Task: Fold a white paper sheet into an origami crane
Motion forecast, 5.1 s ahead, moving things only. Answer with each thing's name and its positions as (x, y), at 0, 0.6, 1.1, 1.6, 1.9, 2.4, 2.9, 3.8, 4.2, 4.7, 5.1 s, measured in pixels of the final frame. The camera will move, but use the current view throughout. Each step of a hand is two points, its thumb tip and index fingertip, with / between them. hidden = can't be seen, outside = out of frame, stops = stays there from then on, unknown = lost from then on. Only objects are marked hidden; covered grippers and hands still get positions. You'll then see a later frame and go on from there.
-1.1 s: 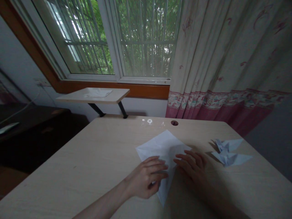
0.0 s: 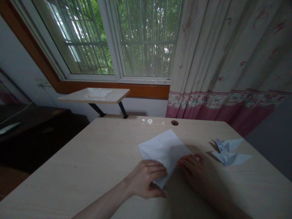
white origami paper: (165, 155) (166, 152) (163, 151) (162, 151) (163, 151) (165, 151) (167, 154) (170, 154) (172, 153) (174, 153) (177, 155)
left hand: (168, 198)/(169, 177) (160, 167)/(156, 172) (154, 157)/(153, 160) (153, 156)/(153, 150) (156, 162)/(160, 157) (158, 162)/(163, 162) (161, 166)/(163, 160) (159, 164)/(163, 157) (158, 164)/(164, 161) (156, 163)/(163, 159) (156, 168)/(164, 162)
right hand: (185, 162)/(179, 166) (184, 161)/(178, 165) (181, 161)/(179, 165) (181, 162)/(179, 168) (180, 162)/(178, 168) (178, 165)/(176, 168) (178, 167)/(177, 172) (178, 169)/(171, 168) (179, 170)/(170, 166) stops

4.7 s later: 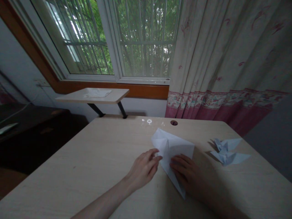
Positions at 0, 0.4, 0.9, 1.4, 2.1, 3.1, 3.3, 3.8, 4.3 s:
left hand: (155, 163)/(163, 159) (155, 168)/(164, 162) (155, 165)/(163, 162) (153, 168)/(162, 167) (158, 176)/(166, 180) (161, 198)/(172, 204) (161, 199)/(171, 204) (164, 181)/(167, 185) (162, 173)/(167, 173)

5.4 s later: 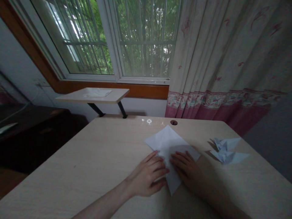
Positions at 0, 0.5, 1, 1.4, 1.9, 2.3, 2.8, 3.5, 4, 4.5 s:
white origami paper: (171, 152) (169, 152) (167, 149) (167, 151) (166, 150) (166, 150) (167, 146) (168, 149) (169, 151) (170, 151)
left hand: (166, 183)/(170, 173) (167, 183)/(169, 177) (162, 166)/(163, 161) (164, 173)/(161, 157) (162, 172)/(162, 159) (161, 167)/(162, 160) (161, 164)/(161, 159) (161, 162)/(157, 162) (162, 164)/(158, 165) (159, 162)/(159, 163)
right hand: (178, 168)/(169, 162) (177, 167)/(169, 160) (178, 166)/(171, 159) (175, 170)/(169, 161) (173, 178)/(167, 162) (176, 174)/(167, 164) (180, 162)/(177, 164) (185, 153)/(184, 160) (185, 153)/(184, 158) (187, 155)/(190, 148)

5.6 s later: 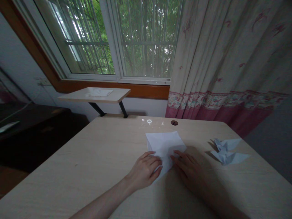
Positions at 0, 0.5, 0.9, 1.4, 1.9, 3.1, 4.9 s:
white origami paper: (165, 151) (164, 154) (163, 154) (162, 155) stops
left hand: (160, 167)/(163, 168) (160, 178)/(166, 178) (163, 175)/(168, 168) (163, 178)/(169, 167) (163, 178)/(168, 167) (164, 181)/(168, 166) (162, 173)/(168, 167)
right hand: (180, 165)/(171, 158) (179, 164)/(171, 157) (180, 164)/(170, 157) (181, 165)/(170, 156) (181, 165)/(170, 156) (181, 162)/(179, 164) (179, 169)/(176, 173)

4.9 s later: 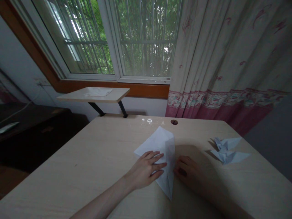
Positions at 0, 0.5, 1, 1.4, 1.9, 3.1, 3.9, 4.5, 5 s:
white origami paper: (161, 155) (161, 155) (161, 156) (161, 156) (162, 155) (163, 154) (164, 149) stops
left hand: (162, 172)/(168, 166) (162, 171)/(168, 166) (162, 171)/(167, 166) (162, 171)/(167, 166) (163, 174)/(168, 167) (165, 199)/(170, 178) (162, 171)/(163, 169) (153, 155)/(153, 154) (158, 161)/(162, 161)
right hand: (179, 168)/(176, 172) (178, 178)/(176, 182) unknown

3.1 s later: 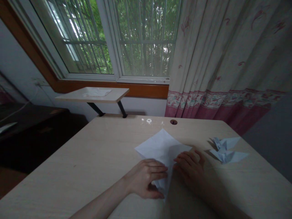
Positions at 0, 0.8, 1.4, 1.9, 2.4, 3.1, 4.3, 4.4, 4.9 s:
white origami paper: (163, 154) (164, 150) (163, 148) (163, 149) (164, 149) (164, 149) (171, 154) stops
left hand: (165, 199)/(170, 178) (161, 172)/(162, 170) (152, 156)/(152, 155) (157, 161)/(161, 162) (157, 160)/(162, 158) (159, 159)/(160, 151) (157, 162)/(164, 154) (156, 162)/(164, 154) (157, 160)/(159, 156)
right hand: (180, 163)/(175, 164) (179, 159)/(180, 166) (179, 159)/(179, 165) (177, 162)/(175, 166) (178, 162)/(173, 160) (174, 170)/(167, 163) (175, 169)/(167, 165) (174, 170)/(167, 164) (173, 171)/(166, 165)

